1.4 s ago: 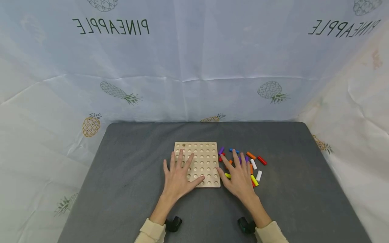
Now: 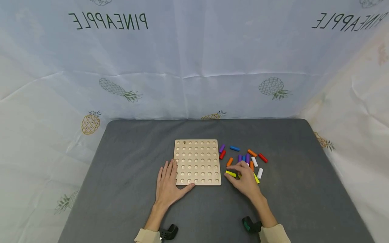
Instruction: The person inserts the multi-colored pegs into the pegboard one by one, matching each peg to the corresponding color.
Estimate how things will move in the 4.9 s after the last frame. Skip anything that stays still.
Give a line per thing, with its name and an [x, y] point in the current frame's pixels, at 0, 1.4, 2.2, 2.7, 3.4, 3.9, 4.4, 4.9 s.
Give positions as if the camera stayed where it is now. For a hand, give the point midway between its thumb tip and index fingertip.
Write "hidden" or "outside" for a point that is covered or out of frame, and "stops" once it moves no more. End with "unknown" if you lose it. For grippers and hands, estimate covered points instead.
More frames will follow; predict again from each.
yellow peg: [231, 173] [226, 166] [222, 152] [215, 143] [210, 139] [205, 137] stops
right hand: [227, 175] [226, 170] [222, 154] [215, 146] [210, 140] [205, 138] [203, 139] [202, 140]

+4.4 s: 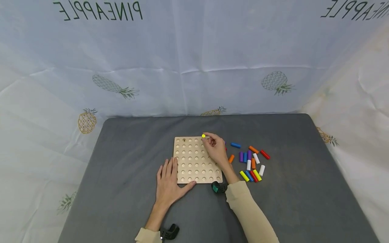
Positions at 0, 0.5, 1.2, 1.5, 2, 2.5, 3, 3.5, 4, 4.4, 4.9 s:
right hand: [203, 137] [202, 137] [201, 138] [201, 138] [201, 138] [201, 138] [201, 139] [207, 145] [213, 152] [221, 159] [233, 169]

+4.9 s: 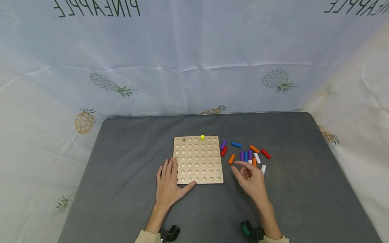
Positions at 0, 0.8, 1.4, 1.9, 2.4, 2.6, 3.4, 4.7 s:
yellow peg: hidden [245, 176] [245, 176] [245, 176] [245, 175] [245, 174] [242, 166] [225, 146]
right hand: [234, 168] [244, 177] [244, 178] [243, 177] [243, 176] [244, 176] [241, 170] [224, 149]

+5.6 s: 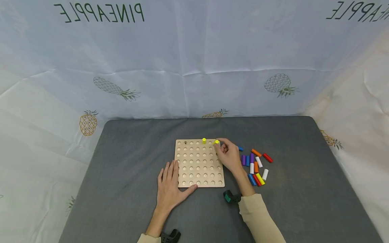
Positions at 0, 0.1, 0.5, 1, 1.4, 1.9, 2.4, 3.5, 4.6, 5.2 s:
right hand: [215, 143] [214, 143] [212, 142] [211, 141] [209, 141] [209, 141] [209, 141] [211, 141] [220, 151] [230, 161]

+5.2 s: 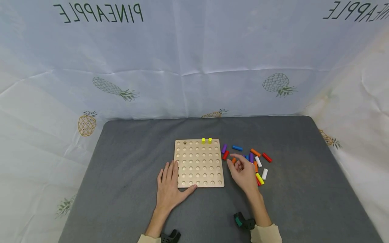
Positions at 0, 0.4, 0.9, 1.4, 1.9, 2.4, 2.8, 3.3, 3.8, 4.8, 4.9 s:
yellow peg: [260, 179] [260, 179] [260, 179] [260, 179] [257, 175] [258, 175] [259, 177] [260, 176] [260, 176] [257, 168] [257, 168]
right hand: [229, 160] [240, 167] [257, 175] [261, 178] [261, 178] [259, 177] [258, 177] [258, 177] [258, 176] [257, 171] [256, 171]

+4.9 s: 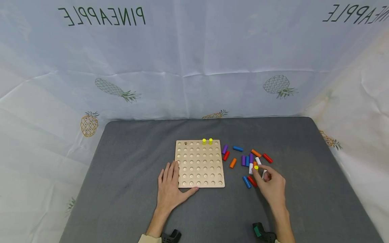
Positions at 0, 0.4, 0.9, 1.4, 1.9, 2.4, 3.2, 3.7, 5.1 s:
yellow peg: [257, 168] [254, 165] [247, 161] [238, 156] [234, 151] [228, 145] [219, 139] stops
right hand: [257, 171] [253, 168] [248, 164] [238, 159] [233, 153] [227, 147] [218, 140] stops

